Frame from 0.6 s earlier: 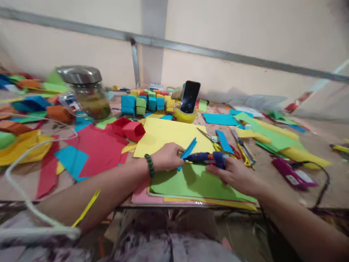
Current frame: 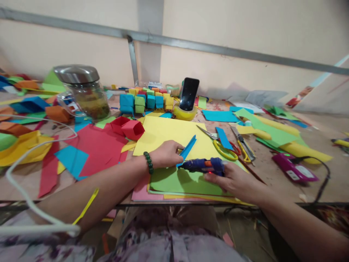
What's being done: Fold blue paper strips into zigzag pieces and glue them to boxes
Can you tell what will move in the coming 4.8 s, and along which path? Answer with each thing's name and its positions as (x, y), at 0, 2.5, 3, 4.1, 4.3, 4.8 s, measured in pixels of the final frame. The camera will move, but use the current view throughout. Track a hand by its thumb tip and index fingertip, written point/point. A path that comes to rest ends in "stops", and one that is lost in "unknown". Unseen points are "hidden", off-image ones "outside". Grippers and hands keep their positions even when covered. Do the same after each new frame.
long blue paper strip: (188, 149) (181, 143) (180, 146) (180, 145) (180, 144) (187, 142)
dark blue glue gun: (206, 166) (257, 155) stops
left hand: (179, 160)/(187, 156) (167, 146)/(172, 147) (166, 149)/(170, 151) (179, 154)/(176, 150) (175, 151)/(166, 157) (187, 148)/(178, 154)
right hand: (202, 173)/(207, 177) (271, 153)/(269, 148) (197, 139)/(189, 139) (193, 143)/(189, 145) (196, 141)/(191, 143) (227, 135)/(215, 130)

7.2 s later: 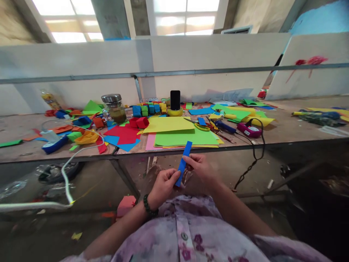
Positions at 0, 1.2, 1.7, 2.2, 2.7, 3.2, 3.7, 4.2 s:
long blue paper strip: (183, 164) (185, 171) (177, 181) (181, 171) (165, 146) (169, 151) stops
left hand: (183, 171)/(179, 182) (190, 178)/(189, 186) (186, 168)/(186, 177) (186, 175)/(188, 183) (171, 148)/(175, 147) (176, 159)/(179, 163) (178, 163)/(179, 166) (178, 161)/(177, 168)
right hand: (186, 154)/(188, 162) (185, 155)/(184, 162) (181, 157)/(185, 165) (184, 150)/(186, 157) (177, 161)/(177, 169) (176, 167)/(176, 174) stops

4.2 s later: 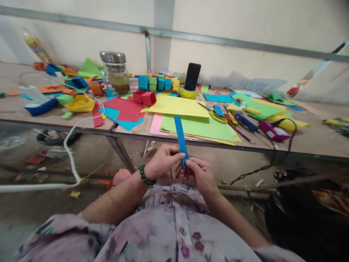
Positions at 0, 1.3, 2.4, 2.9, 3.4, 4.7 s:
long blue paper strip: (182, 141) (179, 122) (179, 116) stops
yellow utility knife: (231, 116) hidden (236, 121) (242, 115) (195, 124) (194, 133)
left hand: (189, 155)/(185, 162) (182, 117)/(183, 111) (178, 128)/(178, 122) unknown
right hand: (185, 160)/(183, 167) (231, 107)/(231, 114) (227, 118)/(236, 121) (237, 108)/(244, 110) (203, 127)/(196, 124) (208, 137)/(195, 127)

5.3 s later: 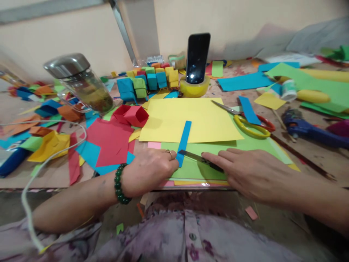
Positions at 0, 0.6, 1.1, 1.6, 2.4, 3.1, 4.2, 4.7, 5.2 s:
long blue paper strip: (184, 143) (184, 143) (184, 142) (183, 142) (184, 141) (186, 138) (187, 137) (187, 137) (195, 96)
yellow utility knife: (211, 164) (207, 161) (196, 161) (196, 161) (196, 162) (196, 161) (208, 160) (260, 107) (292, 130)
left hand: (170, 165)/(167, 170) (171, 165)/(170, 169) (171, 164)/(171, 166) (175, 164)/(172, 166) (172, 164)/(172, 169) (176, 159)/(186, 151) (176, 156)/(187, 150) (175, 157)/(184, 144) (172, 133)/(179, 132)
right hand: (225, 168)/(204, 158) (212, 167)/(204, 160) (215, 167)/(195, 157) (213, 169)/(195, 159) (210, 167)/(197, 161) (210, 167)/(196, 160) (208, 164)/(197, 160) (251, 113)/(246, 101) (208, 114)/(198, 126)

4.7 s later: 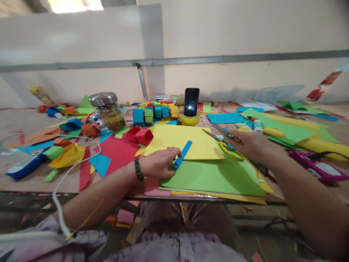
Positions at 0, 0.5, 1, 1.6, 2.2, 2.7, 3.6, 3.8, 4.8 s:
long blue paper strip: (183, 154) (188, 126) (197, 135) (191, 178) (177, 170) (176, 179) (196, 140) (202, 141) (200, 139)
yellow utility knife: (231, 137) (252, 153) stops
left hand: (173, 170)/(181, 160) (172, 149)/(177, 148) (184, 151)/(188, 163) (181, 147)/(183, 158) (186, 153)/(187, 159) (190, 158)/(188, 172) (185, 153)/(187, 159) (189, 156)/(192, 159) (185, 153)/(185, 164)
right hand: (227, 140)/(224, 132) (196, 138)/(191, 146) (185, 144)/(187, 151) (186, 160)/(175, 150) (187, 155)/(178, 142) (185, 157)/(190, 163) (181, 154)/(187, 159) (185, 149)/(186, 153) (182, 148)/(185, 151)

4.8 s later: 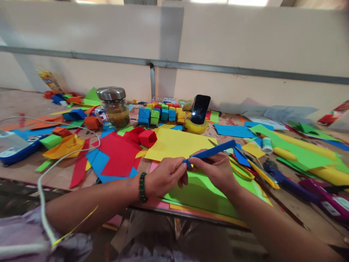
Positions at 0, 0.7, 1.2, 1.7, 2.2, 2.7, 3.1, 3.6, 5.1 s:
long blue paper strip: (210, 152) (217, 157) (224, 171) (225, 168) (222, 172) (213, 176) (217, 178) (184, 186) (209, 155)
left hand: (192, 164)/(189, 177) (190, 168)/(187, 181) (191, 170)/(186, 186) (190, 173)/(185, 184) (189, 171)/(186, 183) (186, 171)/(182, 182) (187, 168)/(182, 180) (190, 165)/(188, 171) (194, 167)/(191, 176)
right hand: (189, 159)/(192, 163) (192, 163)/(193, 164) (193, 168)/(193, 171) (194, 170)/(195, 172) (192, 169)/(190, 170) (191, 168)/(193, 174) (191, 166)/(191, 169) (190, 168)/(185, 165) (193, 157)/(194, 161)

